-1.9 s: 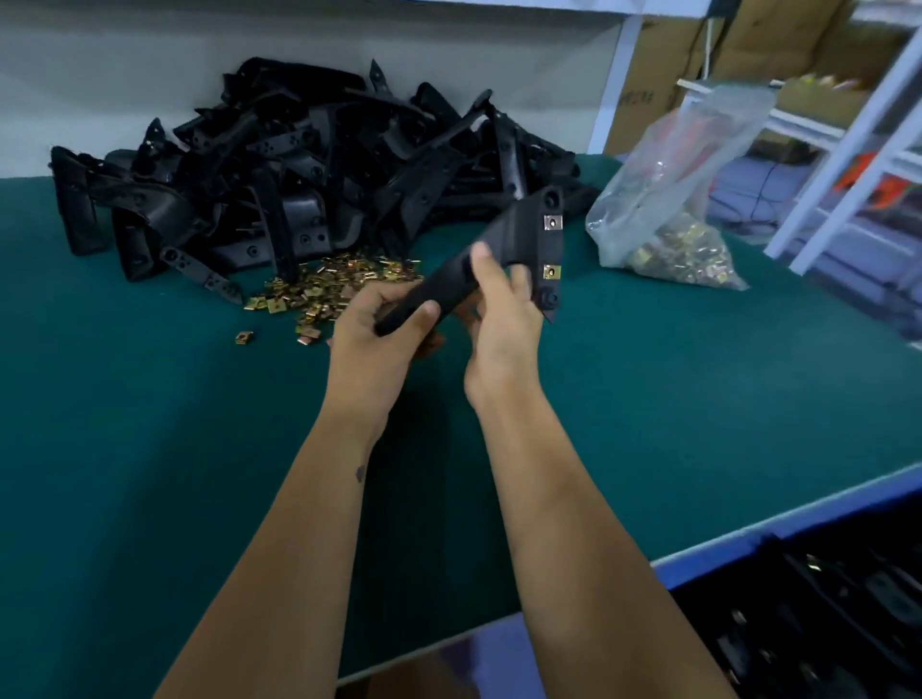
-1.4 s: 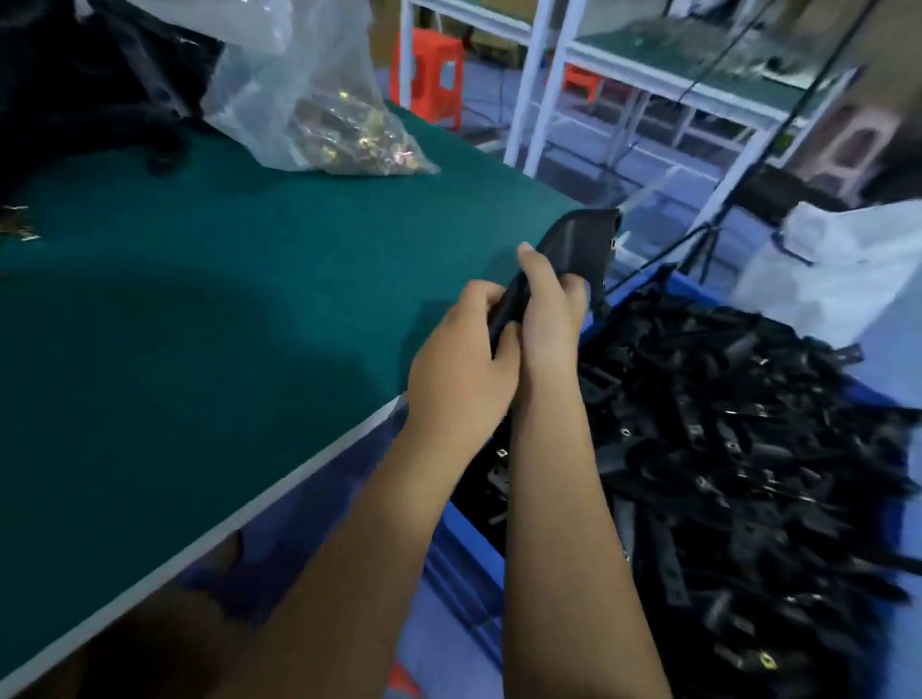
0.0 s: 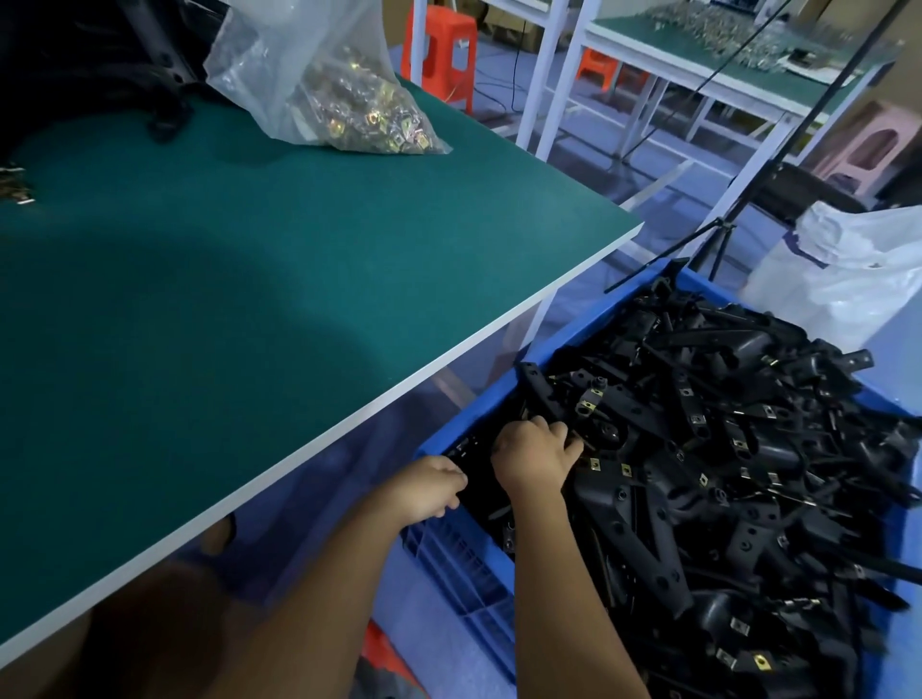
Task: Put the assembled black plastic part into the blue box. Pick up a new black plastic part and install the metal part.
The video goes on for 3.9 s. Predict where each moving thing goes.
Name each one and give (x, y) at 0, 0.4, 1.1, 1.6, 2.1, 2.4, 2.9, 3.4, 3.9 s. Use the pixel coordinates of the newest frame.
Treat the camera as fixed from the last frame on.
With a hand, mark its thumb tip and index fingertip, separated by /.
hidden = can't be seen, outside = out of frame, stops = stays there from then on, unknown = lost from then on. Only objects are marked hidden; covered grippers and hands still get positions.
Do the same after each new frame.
left hand: (462, 470)/(468, 478) (557, 386)/(563, 403) outside outside outside outside outside outside outside
right hand: (509, 446)/(499, 445) (586, 386)/(585, 352) (8, 209)/outside outside outside (73, 143)/(76, 107) outside outside outside

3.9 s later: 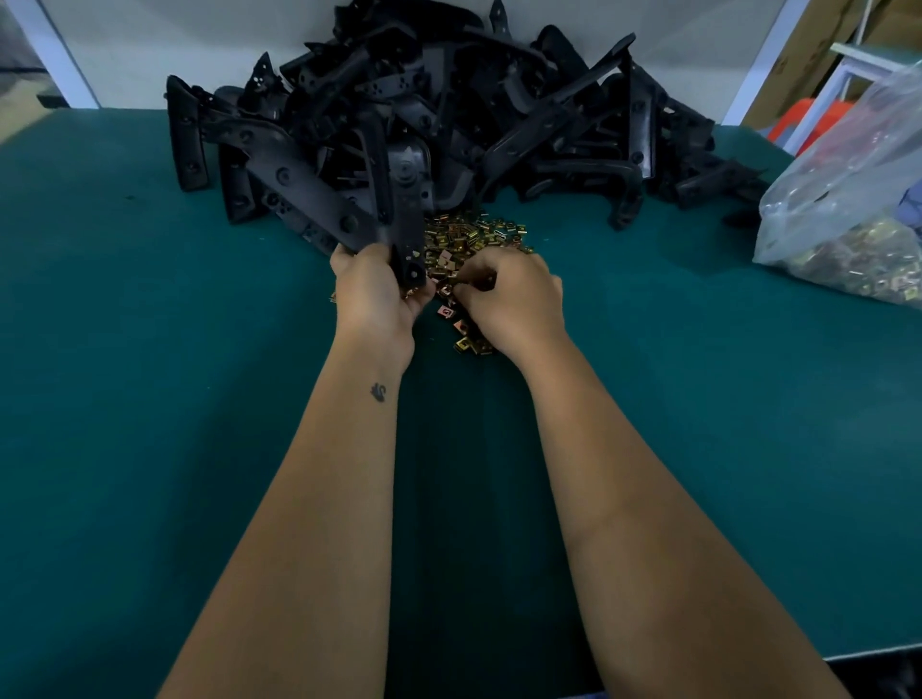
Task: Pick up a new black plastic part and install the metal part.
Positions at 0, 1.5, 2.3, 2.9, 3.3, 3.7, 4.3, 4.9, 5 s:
black plastic bracket: (353, 223) (412, 225) (422, 227) (430, 228) (433, 231) (443, 232) (364, 209) (236, 240) (250, 237)
brass clip nut: hidden (486, 221) (493, 221) (512, 229) (510, 227) (501, 228) (422, 180) (297, 192) (311, 194)
left hand: (386, 257)/(377, 240) (456, 254)/(442, 231) (462, 249)/(444, 227) (472, 252)/(445, 221) (474, 255)/(447, 220) (484, 256)/(457, 223) (416, 223)/(401, 225) (301, 222)/(241, 235) (315, 224)/(256, 237)
right hand: (453, 278)/(452, 270) (489, 234)/(490, 217) (489, 237)/(493, 222) (497, 237)/(509, 214) (499, 238)/(512, 216) (495, 238)/(514, 233) (526, 233)/(506, 234) (363, 320)/(362, 288) (394, 303)/(396, 288)

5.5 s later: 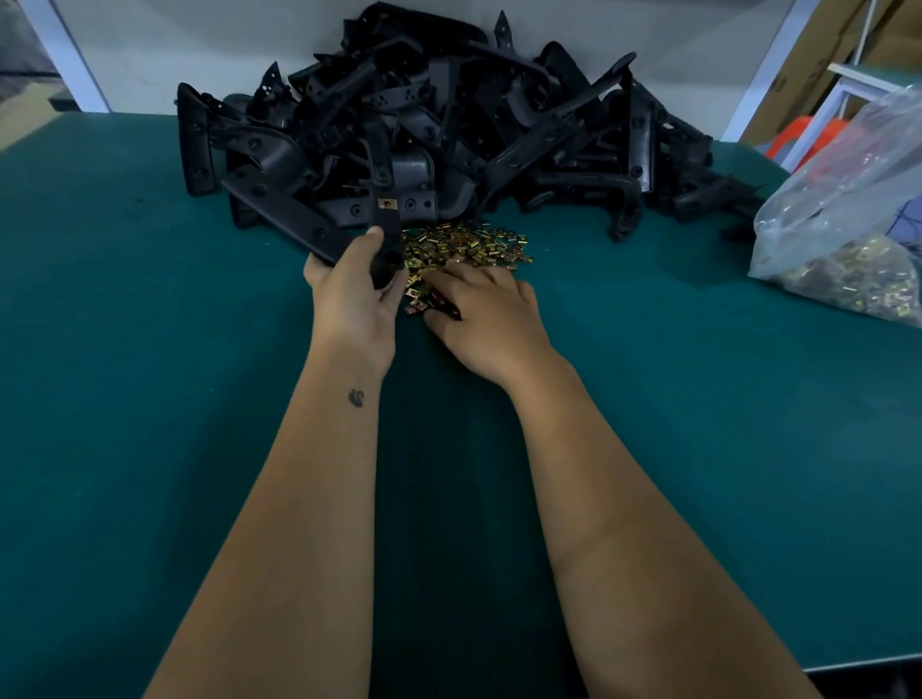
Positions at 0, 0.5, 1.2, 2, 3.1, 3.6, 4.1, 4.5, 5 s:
black plastic bracket: (331, 238) (342, 241) (369, 230) (390, 224) (380, 223) (388, 225) (407, 226) (384, 221) (455, 225)
brass clip nut: (388, 205) (403, 210) (423, 196) (450, 202) (438, 198) (444, 202) (465, 205) (442, 183) (476, 151)
brass clip nut: hidden hidden (453, 253) (476, 236) (450, 246) (452, 249) (454, 250) (444, 221) (515, 183)
left hand: (382, 238)/(352, 240) (392, 241)/(368, 245) (413, 229)/(405, 228) (434, 251)/(424, 225) (429, 254)/(418, 220) (435, 257)/(430, 220) (453, 259)/(442, 219) (408, 244)/(415, 235) (410, 220)/(405, 230)
right hand: (425, 306)/(423, 267) (464, 293)/(437, 271) (456, 272)/(451, 235) (479, 242)/(477, 242) (455, 249)/(450, 253) (451, 253)/(455, 264) (454, 252)/(455, 264) (465, 222)/(442, 245) (490, 228)/(497, 225)

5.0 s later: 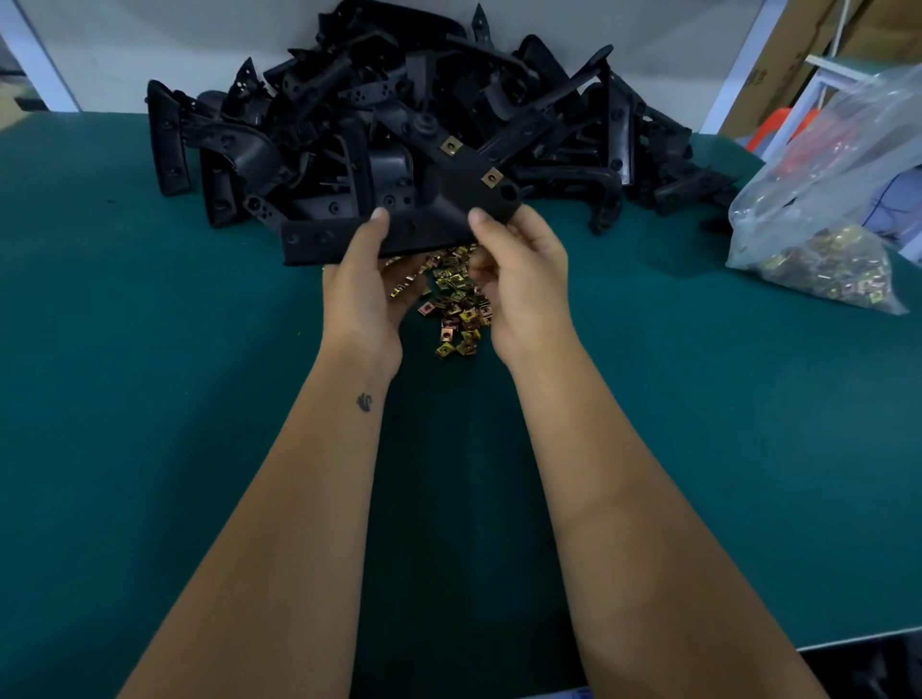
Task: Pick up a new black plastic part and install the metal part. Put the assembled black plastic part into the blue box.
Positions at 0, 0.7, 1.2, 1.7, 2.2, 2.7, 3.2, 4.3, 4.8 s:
black plastic bracket: (432, 221) (491, 265) outside outside hidden hidden hidden hidden hidden
black plastic bracket: (585, 177) (585, 177) (585, 177) (585, 177) (585, 177) (585, 177) (585, 177) (582, 230) (412, 210)
brass clip nut: (451, 146) (536, 208) outside outside hidden hidden hidden hidden hidden
brass clip nut: (491, 177) (560, 241) outside hidden hidden hidden hidden hidden hidden
left hand: (386, 216)/(383, 226) (454, 226)/(457, 240) outside outside outside (663, 305)/(700, 317) (471, 281)/(495, 282) (459, 276)/(485, 271) (431, 236)/(432, 226)
right hand: (467, 223)/(473, 220) (513, 270)/(515, 264) outside outside outside (697, 305)/(668, 289) (564, 264)/(568, 247) (610, 253)/(624, 249) (509, 242)/(521, 207)

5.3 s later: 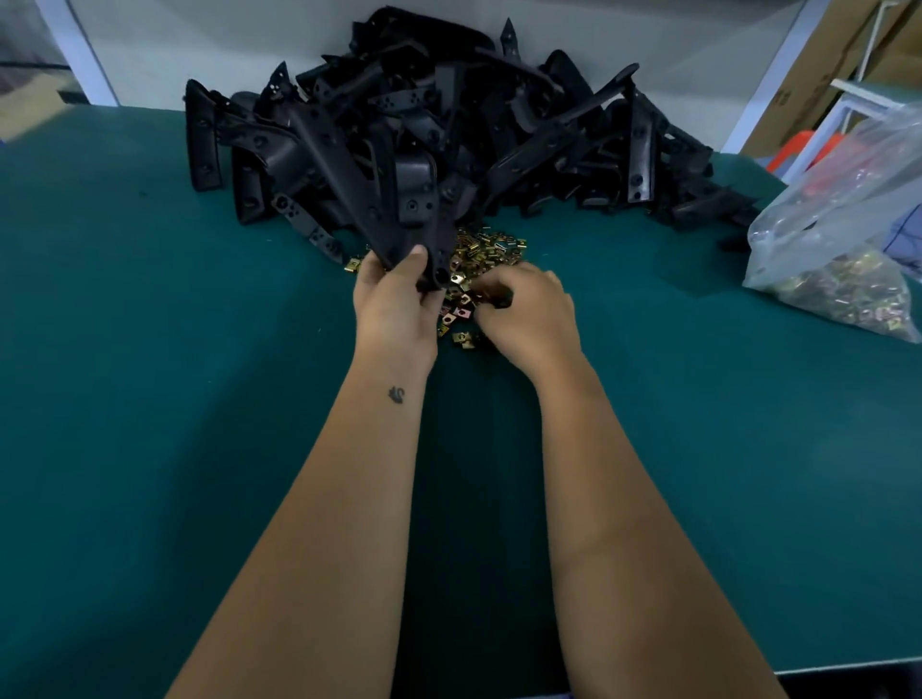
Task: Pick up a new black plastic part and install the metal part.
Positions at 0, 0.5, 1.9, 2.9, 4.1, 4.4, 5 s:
black plastic bracket: (385, 231) (398, 237) (413, 231) (408, 232) (431, 230) (433, 229) (439, 235)
brass clip nut: hidden (501, 263) (490, 247) (480, 254) (495, 255) (497, 258) (498, 265)
left hand: (423, 254)/(415, 238) (435, 255)/(430, 245) (460, 260)/(459, 243) (458, 260)/(463, 247) (477, 258)/(472, 239) (481, 261)/(477, 241) (489, 265)/(493, 243)
right hand: (480, 304)/(466, 285) (496, 271)/(502, 250) (495, 256)/(493, 244) (479, 263)/(486, 255) (495, 260)/(511, 243) stops

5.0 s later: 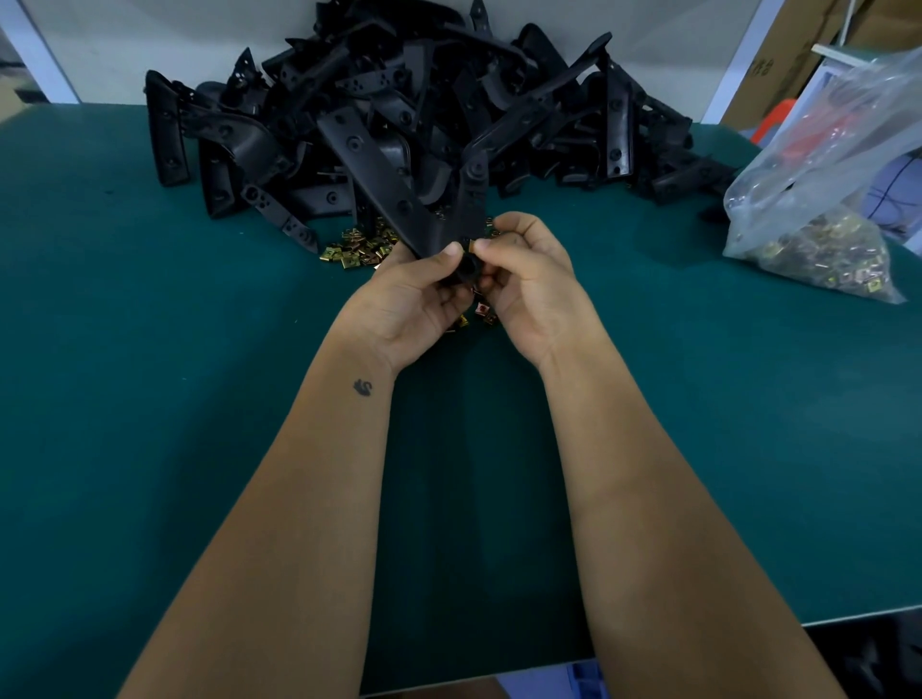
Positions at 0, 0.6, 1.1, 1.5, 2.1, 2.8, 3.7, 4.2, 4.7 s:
black plastic bracket: (415, 219) (415, 219) (382, 209) (386, 211) (354, 213) (332, 225) (341, 221) (344, 221) (334, 219)
brass clip nut: (473, 245) (464, 242) (441, 225) (446, 218) (417, 216) (389, 230) (388, 239) stops
left hand: (463, 245)/(466, 223) (462, 246)/(464, 220) (435, 235)/(433, 213) (432, 234)/(434, 215) (405, 230)/(413, 221) (375, 247)/(381, 244) (433, 239)/(400, 225) (435, 242)/(391, 230) (425, 243)/(371, 231)
right hand: (472, 246)/(490, 224) (466, 244)/(479, 220) (478, 226)/(468, 236) (431, 231)/(446, 242) (443, 228)/(430, 233) (446, 288)/(447, 286) (443, 253)/(446, 228) (448, 252)/(449, 232) (463, 244)/(470, 231)

